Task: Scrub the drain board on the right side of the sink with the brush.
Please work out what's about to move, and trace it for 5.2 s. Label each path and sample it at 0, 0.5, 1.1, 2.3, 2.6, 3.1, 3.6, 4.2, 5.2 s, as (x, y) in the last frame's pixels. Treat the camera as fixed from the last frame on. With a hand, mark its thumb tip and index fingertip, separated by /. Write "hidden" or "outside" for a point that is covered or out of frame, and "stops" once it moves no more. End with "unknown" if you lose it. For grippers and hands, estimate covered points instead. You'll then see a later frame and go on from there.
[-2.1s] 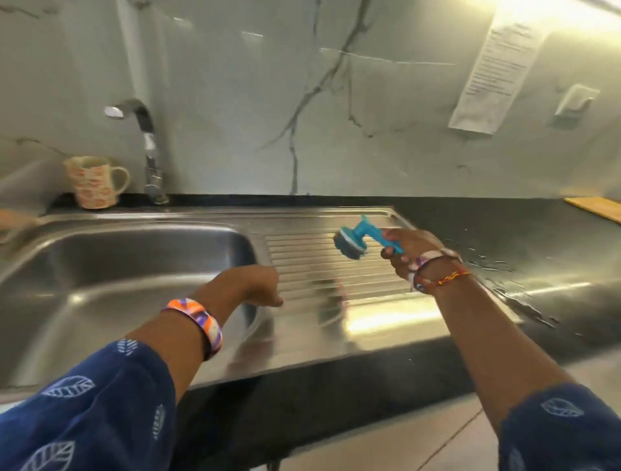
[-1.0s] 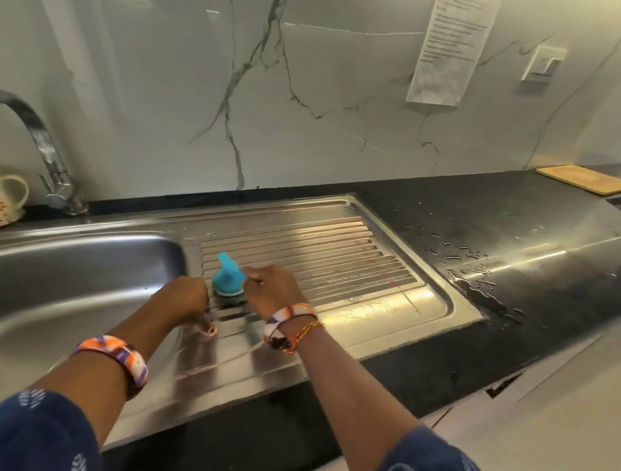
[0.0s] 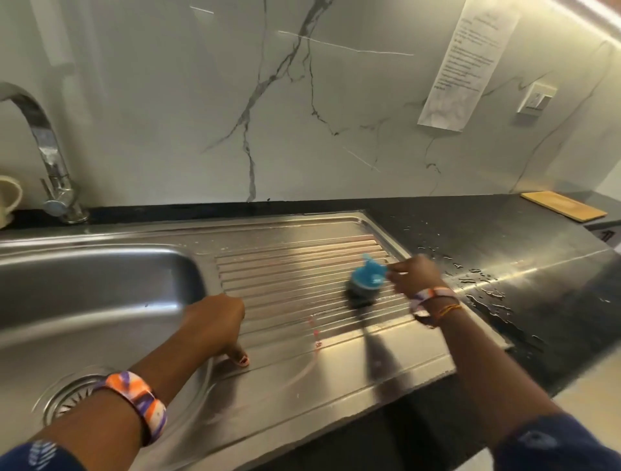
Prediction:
blue dish scrub brush: (369, 277) (253, 302) (355, 273) (323, 269) (385, 259) (306, 267) (263, 273) (376, 247) (285, 302)
left hand: (248, 358)/(233, 330) (251, 353)/(236, 325) (248, 356)/(232, 327) (248, 357)/(224, 341) (249, 357)/(222, 343) (247, 356)/(223, 343) (248, 354)/(227, 330) (247, 356)/(226, 346) (246, 350)/(228, 348)
right hand: (388, 270)/(387, 270) (276, 298)/(269, 285) (361, 271)/(357, 271) (350, 262)/(347, 264) (398, 251)/(403, 254) (335, 251)/(334, 255) (284, 271)/(276, 266) (388, 239)/(393, 242) (313, 307)/(309, 303)

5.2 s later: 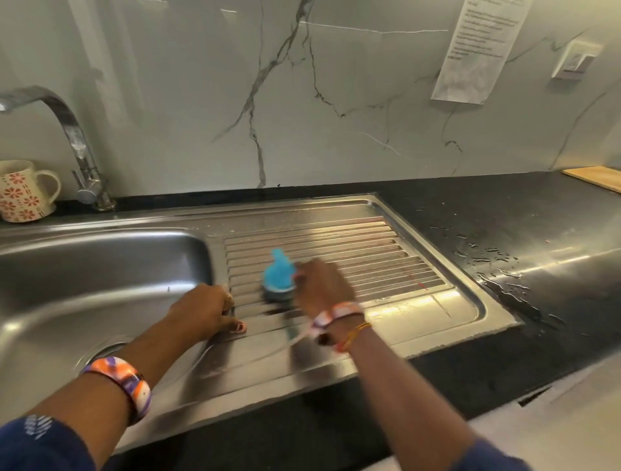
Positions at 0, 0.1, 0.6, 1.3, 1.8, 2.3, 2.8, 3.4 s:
blue dish scrub brush: (279, 276) (244, 285) (418, 259) (434, 260) (279, 291) (401, 267) (414, 268) (350, 279)
left hand: (246, 321)/(229, 318) (245, 320)/(229, 313) (248, 320)/(224, 323) (252, 322)/(227, 312) (248, 321)/(236, 298) (250, 322)/(230, 306) (248, 320)/(233, 301) (250, 323)/(236, 297)
right hand: (306, 280)/(304, 277) (272, 286)/(268, 281) (433, 252)/(434, 254) (449, 253)/(451, 258) (302, 283)/(290, 272) (405, 261)/(402, 259) (434, 263)/(431, 264) (363, 263)/(366, 264)

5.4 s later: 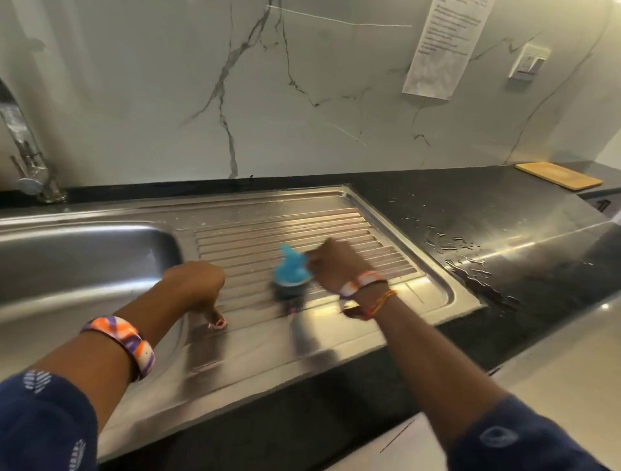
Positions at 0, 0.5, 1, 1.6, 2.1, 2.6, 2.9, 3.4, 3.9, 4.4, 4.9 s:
blue dish scrub brush: (292, 271) (405, 247) (282, 266) (228, 270) (369, 234) (337, 239) (341, 232) (352, 230) (198, 251) (376, 219) (129, 238)
left hand: (227, 320)/(211, 300) (229, 323)/(206, 302) (226, 325)/(203, 304) (227, 322)/(208, 295) (228, 325)/(200, 305) (228, 324)/(202, 309) (225, 323)/(199, 306) (226, 321)/(195, 308) (228, 320)/(209, 298) (225, 321)/(201, 308) (120, 339)/(110, 306)
right hand: (329, 248)/(328, 245) (411, 236)/(417, 241) (301, 253)/(296, 253) (249, 268)/(249, 266) (368, 228)/(378, 225) (351, 222)/(359, 227) (336, 226)/(343, 225) (365, 216)/(373, 221) (227, 244)/(223, 246) (387, 210)/(394, 215) (140, 229)/(135, 227)

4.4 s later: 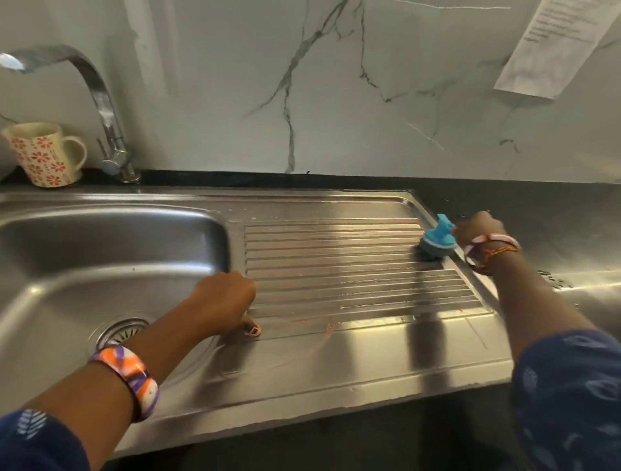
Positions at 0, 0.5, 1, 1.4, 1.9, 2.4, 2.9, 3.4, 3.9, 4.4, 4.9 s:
blue dish scrub brush: (440, 237) (180, 230) outside outside outside outside (264, 232) (233, 366) (327, 332) (431, 313) (327, 316)
left hand: (260, 325)/(239, 306) (161, 326)/(158, 291) outside outside outside outside (169, 359)/(173, 323) (208, 442)/(194, 388) (203, 442)/(194, 381) (206, 441)/(201, 378) (203, 444)/(191, 386)
right hand: (456, 229)/(463, 236) (191, 222)/(187, 219) outside outside outside outside (316, 250)/(304, 260) (263, 385)/(261, 347) (333, 347)/(336, 328) (450, 314)/(455, 318) (369, 312)/(368, 305)

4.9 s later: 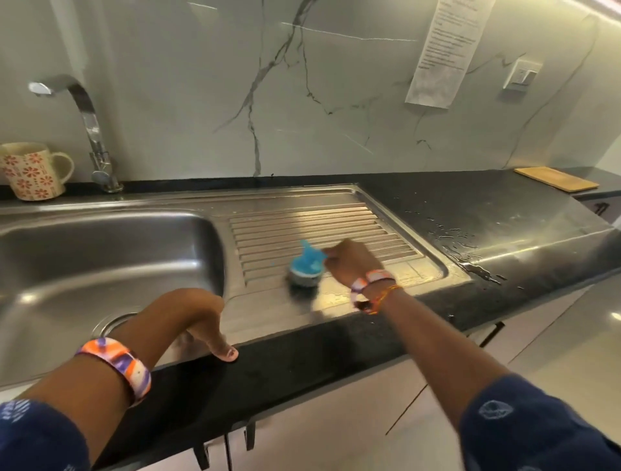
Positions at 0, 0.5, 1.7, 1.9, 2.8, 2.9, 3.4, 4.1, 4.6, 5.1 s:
blue dish scrub brush: (309, 264) (258, 298) (352, 258) (357, 264) (352, 249) (301, 268) (380, 247) (367, 245) (391, 243) (281, 263)
left hand: (233, 358)/(211, 332) (230, 288)/(223, 277) (268, 279)/(246, 264) (267, 284)/(247, 264) (266, 282)/(251, 261) (267, 283)/(251, 262) (265, 281)/(246, 268) (265, 279)/(244, 270) (252, 271)/(242, 266) (250, 271)/(238, 271)
right hand: (338, 253)/(336, 253) (282, 296)/(272, 281) (377, 263)/(371, 251) (385, 264)/(377, 249) (364, 248)/(360, 242) (329, 265)/(321, 256) (388, 242)/(384, 238) (391, 252)/(390, 250) (411, 241)/(409, 239) (302, 265)/(295, 252)

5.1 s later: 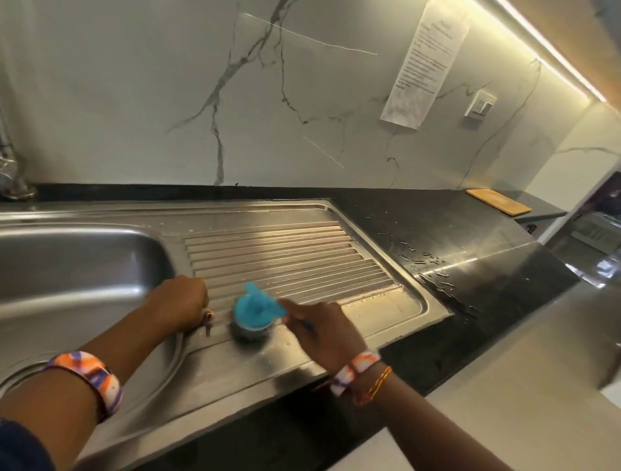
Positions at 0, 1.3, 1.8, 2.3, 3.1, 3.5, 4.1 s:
blue dish scrub brush: (256, 310) (226, 307) (389, 307) (362, 320) (421, 307) (313, 338) (257, 377)
left hand: (212, 310)/(197, 310) (203, 311)/(199, 311) (229, 313)/(210, 310) (216, 315)/(218, 295) (205, 351)/(188, 358) (201, 356)/(185, 364) (199, 357)/(187, 357)
right hand: (282, 313)/(272, 293) (266, 297)/(257, 284) (415, 284)/(420, 293) (398, 299)/(407, 305) (448, 297)/(443, 300) (372, 319)/(361, 308) (323, 359)/(303, 341)

